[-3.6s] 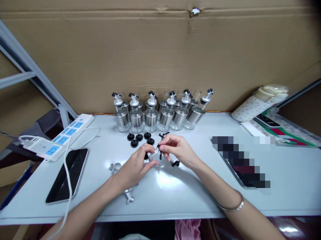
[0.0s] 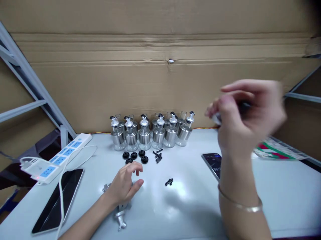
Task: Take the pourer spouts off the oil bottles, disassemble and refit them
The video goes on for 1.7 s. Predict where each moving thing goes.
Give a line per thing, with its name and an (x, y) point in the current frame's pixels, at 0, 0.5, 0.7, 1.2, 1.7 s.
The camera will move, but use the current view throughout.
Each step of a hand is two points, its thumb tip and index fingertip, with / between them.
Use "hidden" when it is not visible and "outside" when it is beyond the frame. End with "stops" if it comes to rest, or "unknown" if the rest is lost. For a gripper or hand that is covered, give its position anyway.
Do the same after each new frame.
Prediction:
white and silver pourer spout with black stopper: (221, 117) (237, 97) (245, 88) (267, 62) (167, 136)
glass oil bottle with steel sleeve: (181, 123) (182, 121) (181, 122) (209, 72) (147, 169)
left hand: (141, 180)/(143, 170) (142, 177)/(144, 173) (141, 176)/(144, 171) (138, 169)/(135, 158) (152, 200)/(147, 159)
right hand: (215, 94)/(209, 94) (181, 116)/(185, 114) (183, 113)/(184, 111) (230, 60)/(237, 53) (149, 140)/(155, 139)

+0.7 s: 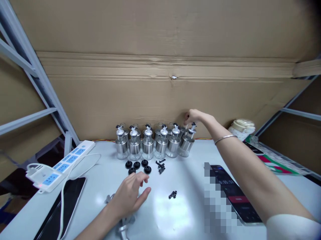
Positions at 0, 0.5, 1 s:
white and silver pourer spout with black stopper: (243, 106) (260, 86) (173, 148)
glass oil bottle with steel sleeve: (184, 132) (211, 93) (155, 179)
left hand: (146, 187)/(149, 181) (142, 179)/(140, 167) (159, 212)/(152, 169)
right hand: (185, 124)/(186, 122) (228, 83)/(234, 76) (156, 150)/(161, 149)

